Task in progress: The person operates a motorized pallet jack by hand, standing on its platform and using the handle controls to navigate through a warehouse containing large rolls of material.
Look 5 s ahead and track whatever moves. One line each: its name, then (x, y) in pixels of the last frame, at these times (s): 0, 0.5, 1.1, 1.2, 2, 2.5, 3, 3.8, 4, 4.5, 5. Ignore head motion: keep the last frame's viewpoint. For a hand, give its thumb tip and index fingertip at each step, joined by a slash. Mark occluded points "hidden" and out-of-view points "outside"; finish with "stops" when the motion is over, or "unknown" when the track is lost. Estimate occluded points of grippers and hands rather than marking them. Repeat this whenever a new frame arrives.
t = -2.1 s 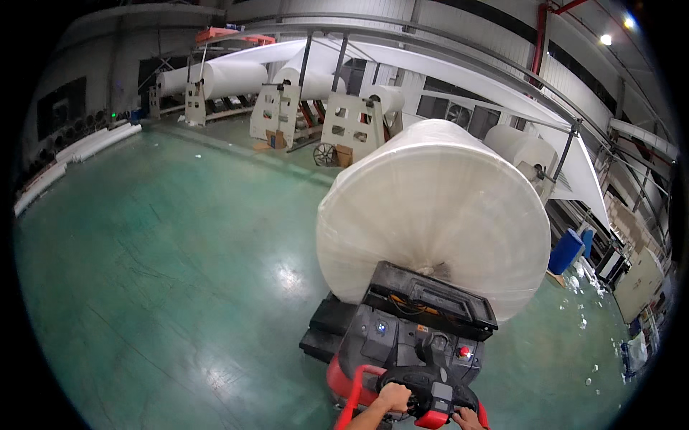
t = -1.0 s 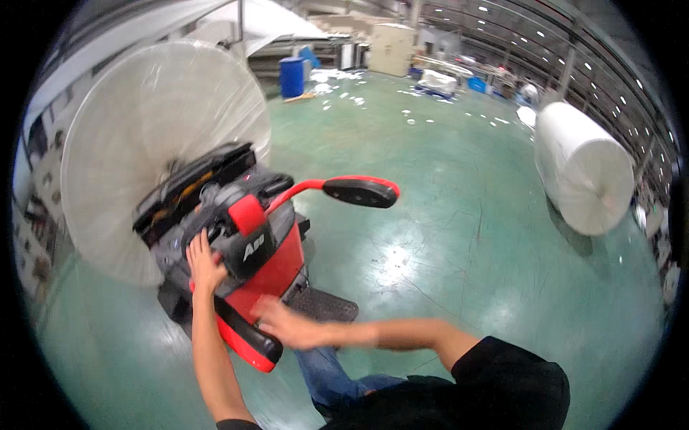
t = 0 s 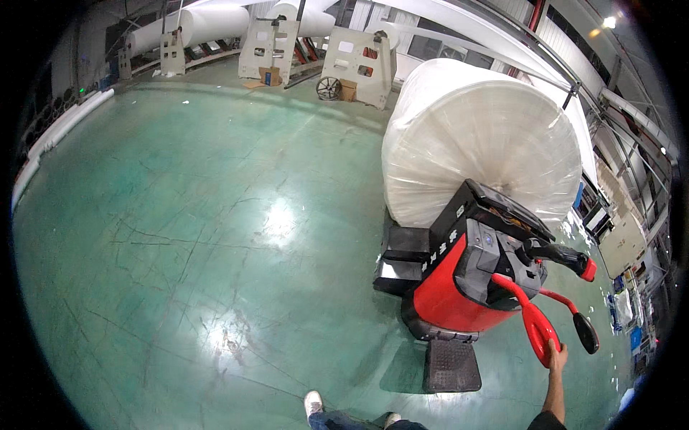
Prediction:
red and black motorized pallet jack: (476, 269) (488, 265) (553, 282) (549, 274) (558, 238) (542, 242) (532, 239) stops
large white plastic-wrapped roll: (482, 156) (482, 156) (482, 156) (482, 156) (482, 156) (482, 156) (482, 156) (534, 147) (535, 148) (539, 148) (542, 151)
left hand: outside (291, 356)/(292, 359) (531, 299)/(524, 287) (525, 313)/(514, 302) (531, 316)/(528, 297) (528, 294)/(526, 288) (533, 301)/(528, 299) (517, 304)/(514, 297) (514, 302)/(511, 297) (518, 296)/(511, 293) (524, 297)/(515, 292)
right hand: (552, 341)/(560, 342) (546, 339)/(554, 342) (545, 357)/(545, 347) (555, 349)/(551, 351) (575, 198)/(569, 208) (563, 296)/(560, 290) (557, 301)/(550, 303) (553, 296)/(547, 300) (552, 295)/(545, 298) (552, 291)/(544, 293) (549, 297)/(543, 293)

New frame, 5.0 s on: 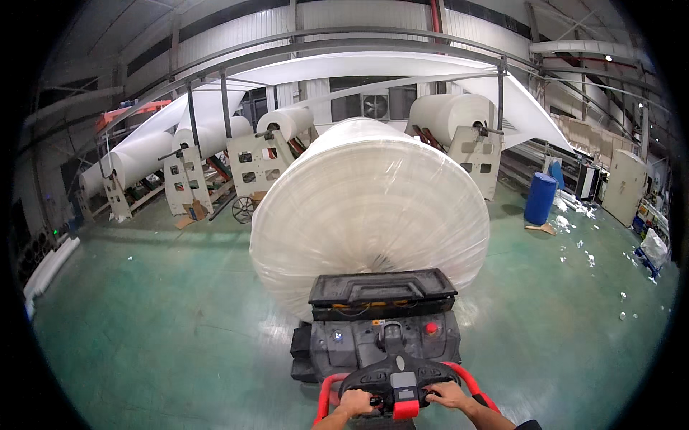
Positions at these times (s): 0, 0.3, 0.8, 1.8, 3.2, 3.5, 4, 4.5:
red and black motorized pallet jack: (383, 339) (383, 339) (382, 328) (379, 274) (373, 240) (370, 232) (370, 221) (368, 217)
large white plastic-wrapped roll: (370, 224) (368, 222) (366, 217) (367, 194) (361, 178) (359, 174) (359, 169) (358, 167)
left hand: (378, 406)/(371, 400) (372, 408)/(367, 404) (374, 397)/(369, 393) (376, 331)/(369, 329) (368, 283)/(365, 282) (364, 272)/(361, 272) (359, 252)/(359, 253) (346, 249)/(343, 248)
right hand: (427, 398)/(426, 389) (426, 398)/(425, 393) (426, 387)/(425, 380) (414, 314)/(414, 315) (402, 267)/(402, 270) (396, 259)/(396, 261) (391, 246)/(395, 248) (374, 242)/(378, 249)

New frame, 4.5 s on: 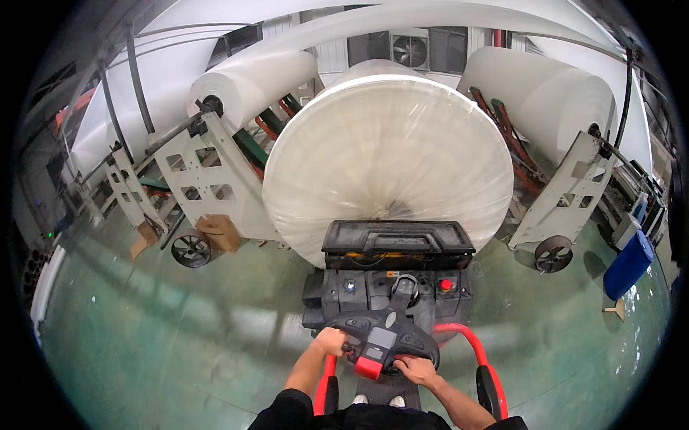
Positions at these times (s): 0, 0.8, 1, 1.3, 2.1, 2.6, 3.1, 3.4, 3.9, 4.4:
red and black motorized pallet jack: (396, 288) (397, 283) (399, 275) (398, 274) (395, 271) (397, 260) stops
left hand: (344, 352)/(340, 345) (339, 347)/(342, 339) (349, 344)/(351, 336) (363, 346)/(358, 338) (362, 350)/(370, 340) (363, 342)/(364, 335) (360, 339)/(358, 335) (368, 329)/(376, 317) (365, 330)/(374, 319) (367, 335)/(370, 326)
right hand: (396, 365)/(402, 365) (396, 362)/(405, 353) (404, 353)/(412, 344) (417, 347)/(421, 345) (422, 351)/(433, 348) (422, 342)/(436, 341) (423, 339)/(436, 336) (425, 336)/(435, 331) (426, 329)/(433, 328) (427, 331)/(432, 314)

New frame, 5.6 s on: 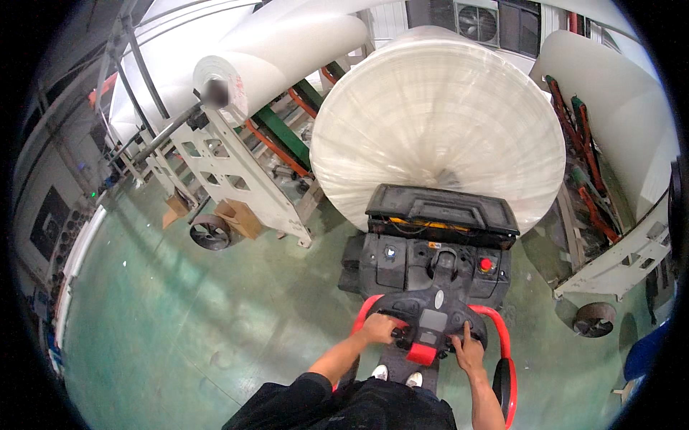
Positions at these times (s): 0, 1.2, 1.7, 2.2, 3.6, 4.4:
red and black motorized pallet jack: (435, 262) (437, 266) (427, 269) (430, 253) (285, 96) (274, 231)
left hand: (395, 336)/(397, 329) (397, 334)/(398, 328) (392, 339)/(393, 332) (377, 362)/(379, 351) (148, 256)/(167, 254) (209, 297)/(221, 291)
right hand: (454, 341)/(470, 324) (451, 358)/(481, 321) (453, 358)/(478, 321) (446, 395)/(493, 340) (37, 277)/(521, 123) (411, 372)/(460, 244)

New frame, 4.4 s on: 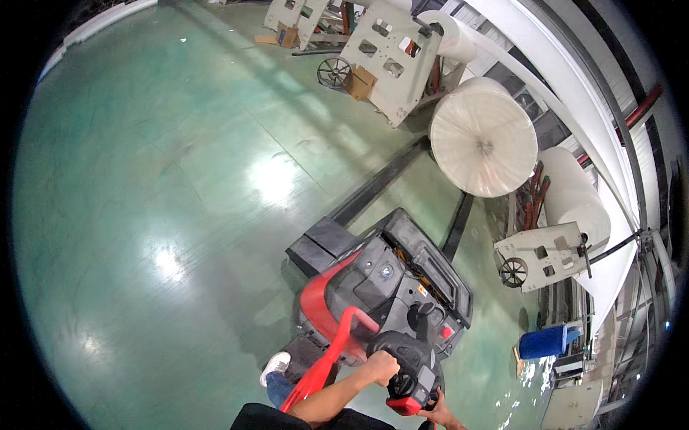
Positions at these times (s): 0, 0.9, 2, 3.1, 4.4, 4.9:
red and black motorized pallet jack: (396, 301) (379, 293) (413, 348) (429, 350) (420, 326) (426, 329)
left hand: (382, 377)/(384, 372) (380, 375)/(382, 372) (362, 350)/(362, 345) (356, 330)/(361, 327) (357, 335)/(364, 331) (364, 337)/(369, 332)
right hand: (416, 413)/(441, 388) (413, 403)/(425, 385) (385, 374)/(400, 368) (371, 380)/(397, 375) (368, 372)/(390, 365) (366, 374)/(391, 367)

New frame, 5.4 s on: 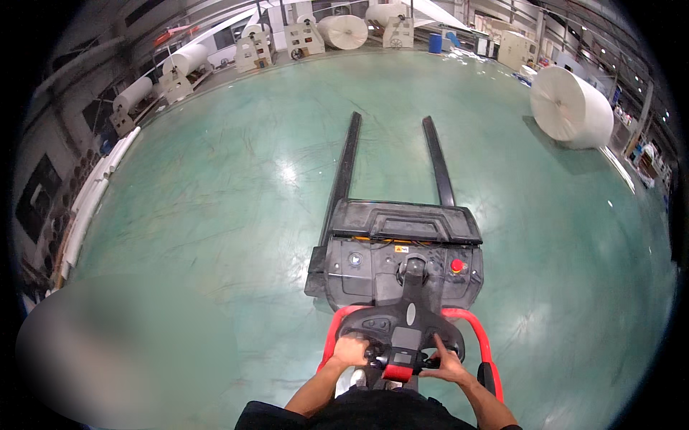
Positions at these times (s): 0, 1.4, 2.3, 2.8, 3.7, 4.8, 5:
red and black motorized pallet jack: (403, 267) (416, 261) (417, 263) (414, 266) (409, 268) (404, 264) (404, 257)
left hand: (365, 357)/(363, 348) (377, 350)/(375, 344) (401, 375)/(393, 366) (424, 371)/(414, 366) (439, 366)/(432, 361) (433, 367)/(435, 352) (431, 363)/(432, 349)
right hand: (419, 379)/(436, 337) (429, 365)/(445, 333) (454, 357)/(465, 333) (470, 344)/(476, 322) (483, 335)/(488, 319) (480, 332)/(484, 326) (476, 329)/(481, 322)

